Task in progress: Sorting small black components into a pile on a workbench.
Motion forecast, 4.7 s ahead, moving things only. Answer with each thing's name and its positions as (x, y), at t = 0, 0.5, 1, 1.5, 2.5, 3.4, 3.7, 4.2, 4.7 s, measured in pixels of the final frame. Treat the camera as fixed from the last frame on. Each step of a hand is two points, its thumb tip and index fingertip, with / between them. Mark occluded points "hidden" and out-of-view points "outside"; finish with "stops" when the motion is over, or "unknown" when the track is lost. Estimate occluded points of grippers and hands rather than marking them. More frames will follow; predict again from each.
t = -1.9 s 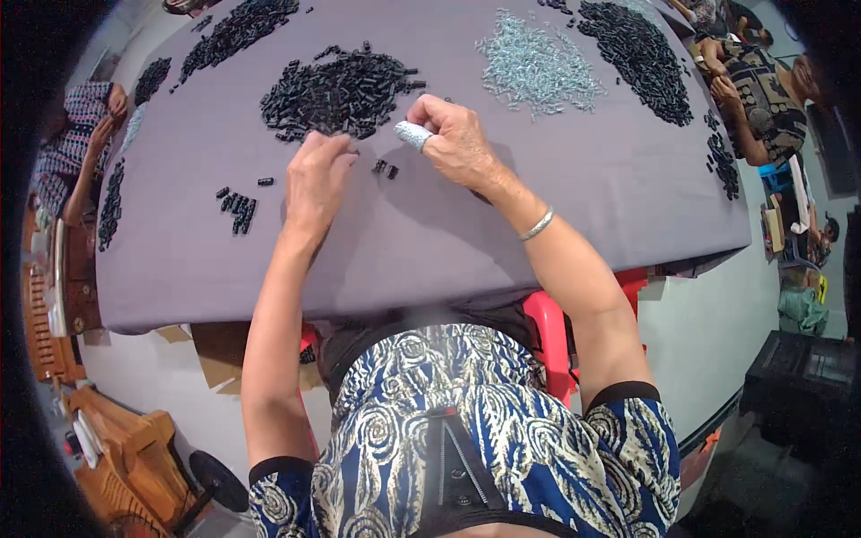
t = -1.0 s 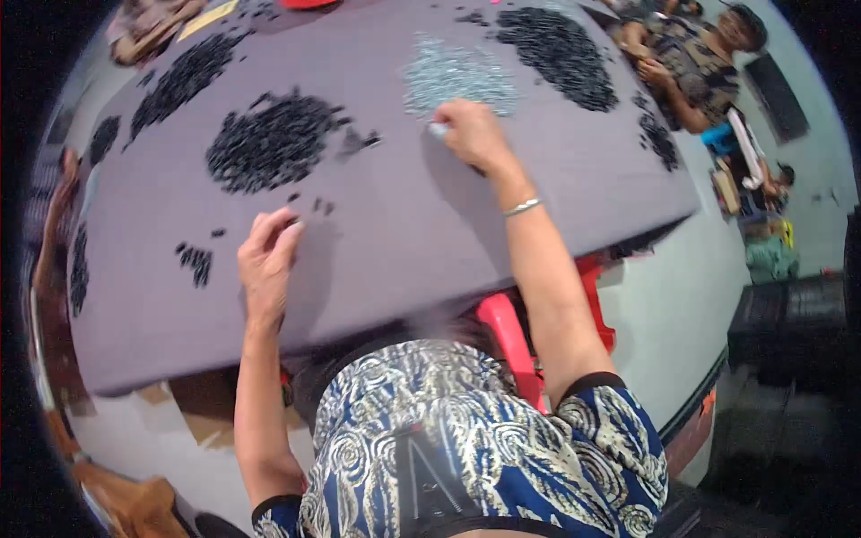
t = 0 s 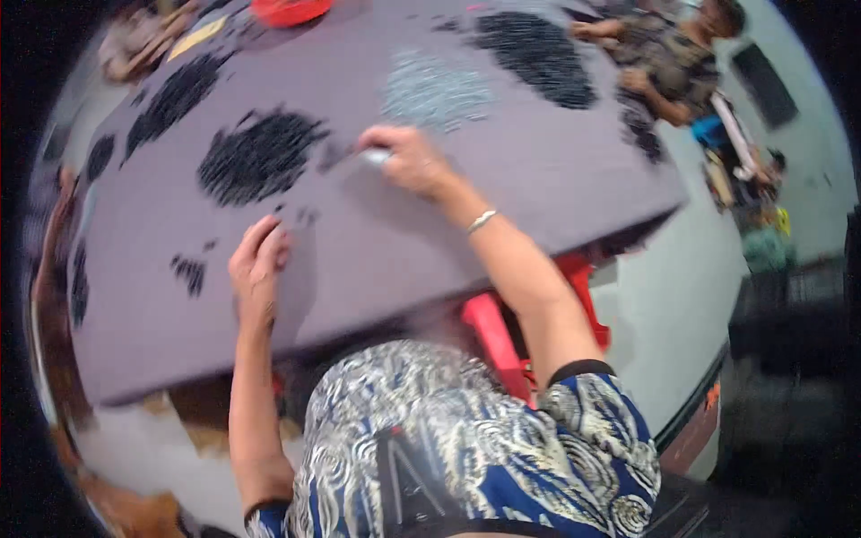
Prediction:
small black plastic tube: (284, 226) (287, 215) (288, 214) (291, 212) (278, 205) (296, 214) stops
small black plastic cap: hidden hidden hidden hidden (327, 162) (308, 196) (304, 201) (304, 210) (304, 213)
left hand: (276, 231)/(279, 217) (288, 221)/(289, 206) (288, 219)/(291, 208) (294, 220)/(291, 208) (278, 216)/(276, 205) (299, 222)/(297, 209) stops
right hand: (373, 156)/(365, 149) (369, 161)/(361, 154) (303, 197)/(295, 191) (308, 207)/(296, 199) (329, 158)/(324, 149) (311, 196)/(309, 192) (307, 198)/(305, 196) (306, 205)/(305, 204) (307, 211)/(301, 208)

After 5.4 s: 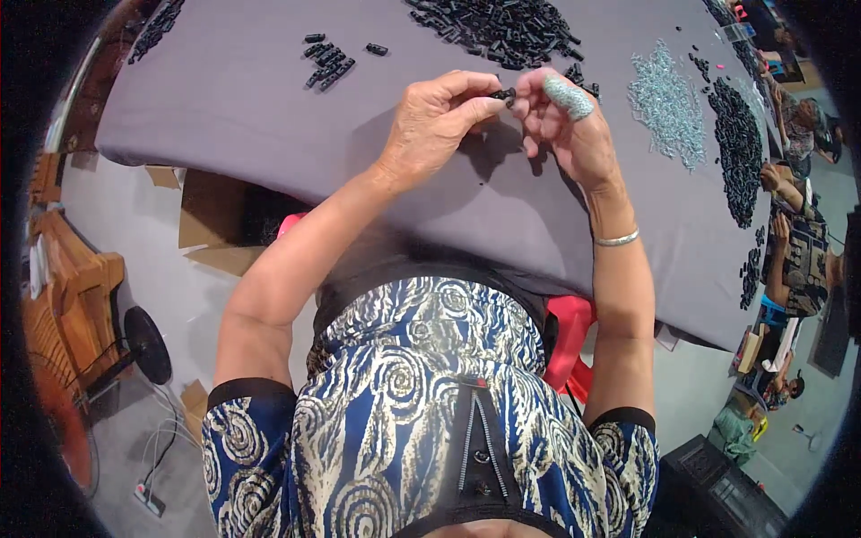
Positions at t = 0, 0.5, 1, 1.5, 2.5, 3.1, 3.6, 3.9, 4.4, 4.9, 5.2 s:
small black plastic tube: (499, 95) (530, 115) (529, 122) (514, 103) (324, 50) hidden hidden hidden hidden hidden hidden
small black plastic cap: (510, 94) (538, 115) (531, 111) (524, 107) hidden hidden hidden hidden hidden hidden hidden
left hand: (495, 105)/(500, 92) (522, 132)/(528, 109) (533, 139)/(531, 114) (510, 113)/(510, 95) (324, 35)/(327, 29) (360, 48)/(357, 33) (370, 46)/(375, 32) (417, 39)/(422, 4) (458, 69)/(483, 49) (497, 122)/(504, 96) (494, 120)/(503, 106)
right hand: (554, 76)/(517, 89) (554, 107)/(494, 112) (554, 106)/(505, 135) (548, 71)/(492, 104) (543, 76)/(536, 96) (573, 75)/(563, 82) (577, 67)/(569, 72) (568, 72)/(567, 75) (554, 69)/(559, 78) (541, 81)/(546, 79) (534, 82)/(538, 80)

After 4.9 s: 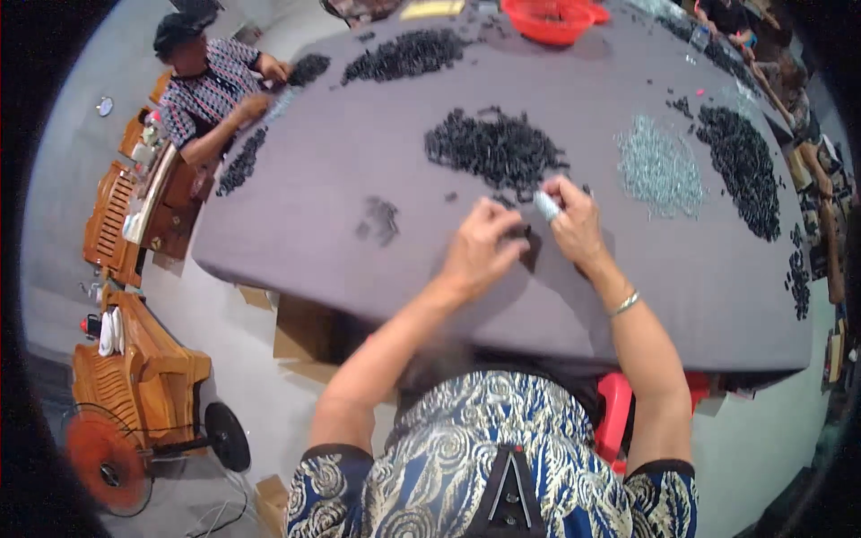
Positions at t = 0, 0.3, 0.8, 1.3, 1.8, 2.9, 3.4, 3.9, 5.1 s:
small black plastic tube: hidden hidden hidden (461, 208) (493, 200) (504, 222) (487, 220) (496, 225) (499, 225)
left hand: (516, 243)/(515, 221) (515, 241)/(518, 229) (499, 228)/(502, 216) (450, 214)/(451, 197) (491, 205)/(493, 191) (503, 229)/(503, 217) (488, 228)/(491, 218) (495, 232)/(497, 221) (495, 235)/(496, 224)
right hand: (542, 198)/(546, 194) (538, 200)/(542, 196) (562, 179)/(559, 172) (552, 214)/(558, 203) (551, 207)/(548, 194) (550, 201)/(549, 180) (591, 177)/(591, 168) (552, 197)/(542, 183) (667, 213)/(672, 205)

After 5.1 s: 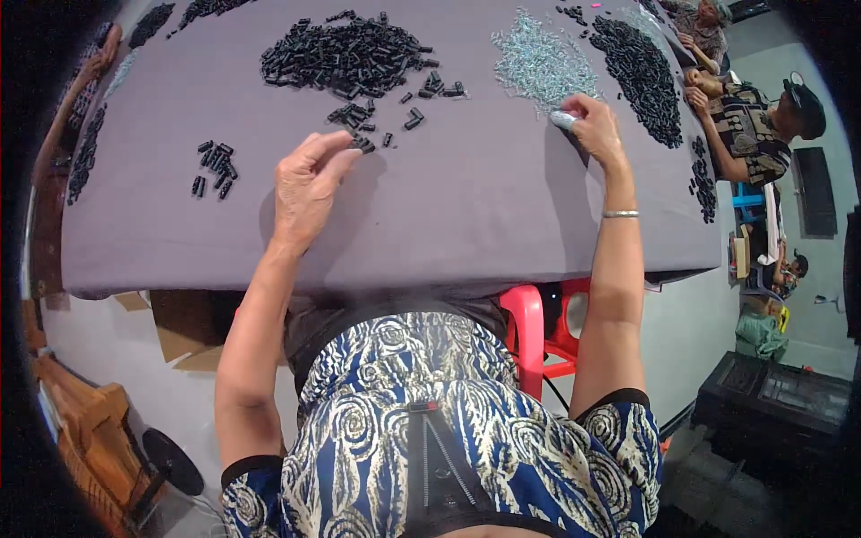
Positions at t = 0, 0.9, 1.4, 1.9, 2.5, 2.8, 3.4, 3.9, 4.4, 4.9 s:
small black plastic tube: (357, 143) (357, 144) (365, 143) (364, 142) (336, 137) (331, 129) (340, 132) (354, 134) stops
small black plastic cap: hidden hidden hidden hidden hidden hidden hidden (413, 97) (373, 126) (366, 132)
small silver spring: hidden (500, 144) (379, 126) (367, 137) hidden hidden hidden hidden hidden hidden
left hand: (353, 155)/(353, 141) (354, 156)/(353, 144) (361, 153)/(363, 143) (361, 156)/(359, 141) (335, 144)/(337, 129) (331, 140)/(329, 125) (340, 141)/(338, 127) (350, 144)/(350, 132) (354, 146)/(354, 134) (359, 150)/(357, 135)
right hand: (558, 115)/(563, 108) (506, 145)/(515, 140) (390, 123)/(391, 124) (374, 130)/(370, 128) (356, 156)/(339, 133) (404, 100)/(397, 82) (440, 87)/(429, 77) (428, 96)/(417, 87) (380, 128)/(378, 116) (374, 135)/(369, 123)

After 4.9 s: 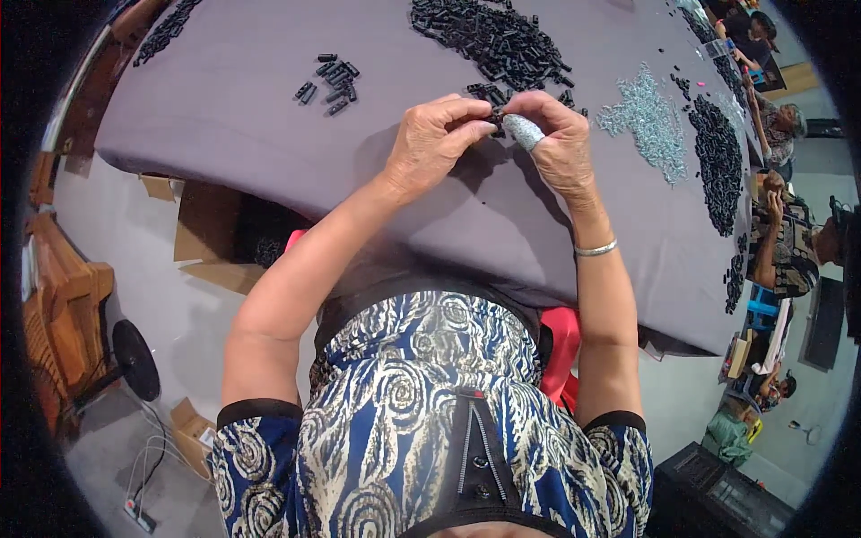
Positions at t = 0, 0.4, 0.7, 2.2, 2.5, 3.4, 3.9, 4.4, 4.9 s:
small black plastic tube: (492, 117) (490, 119) (488, 114) (503, 124) (401, 54) hidden hidden hidden hidden
small black plastic cap: (500, 116) (497, 118) (493, 113) (510, 124) (410, 54) hidden hidden hidden hidden
left hand: (488, 129)/(489, 115) (483, 130)/(484, 116) (480, 123)/(486, 110) (497, 132)/(500, 115) (400, 63)/(399, 49) (423, 87)/(427, 71) (490, 121)/(493, 104) (497, 132)/(506, 116) (514, 136)/(521, 105)
right hand: (507, 122)/(507, 110) (502, 125)/(503, 114) (502, 120)/(499, 108) (533, 106)/(485, 137) (551, 103)/(544, 136) (567, 118)/(565, 111) (541, 113)/(546, 110) (544, 110)/(550, 112) (527, 118)/(518, 120)

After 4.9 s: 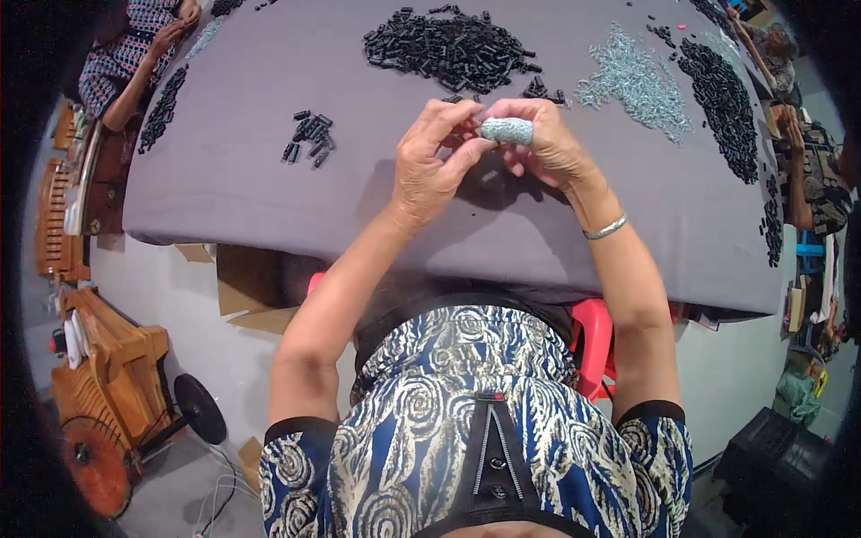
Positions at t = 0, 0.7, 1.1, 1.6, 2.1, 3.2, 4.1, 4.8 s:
small black plastic tube: (476, 130) (476, 132) (472, 132) (456, 116) (426, 108) (450, 118) (463, 130) (463, 134)
left hand: (485, 141)/(480, 109) (470, 139)/(469, 126) (467, 139)/(466, 125) (450, 126)/(451, 113) (426, 112)/(423, 104) (449, 127)/(447, 117) (461, 139)/(459, 127) (463, 143)/(462, 134)
right hand: (492, 119)/(486, 124) (495, 116)/(483, 128) (487, 125)/(477, 128) (521, 89)/(512, 88) (494, 123)/(489, 112) (505, 122)/(501, 110) (504, 123)/(498, 114) (588, 93)/(582, 83)

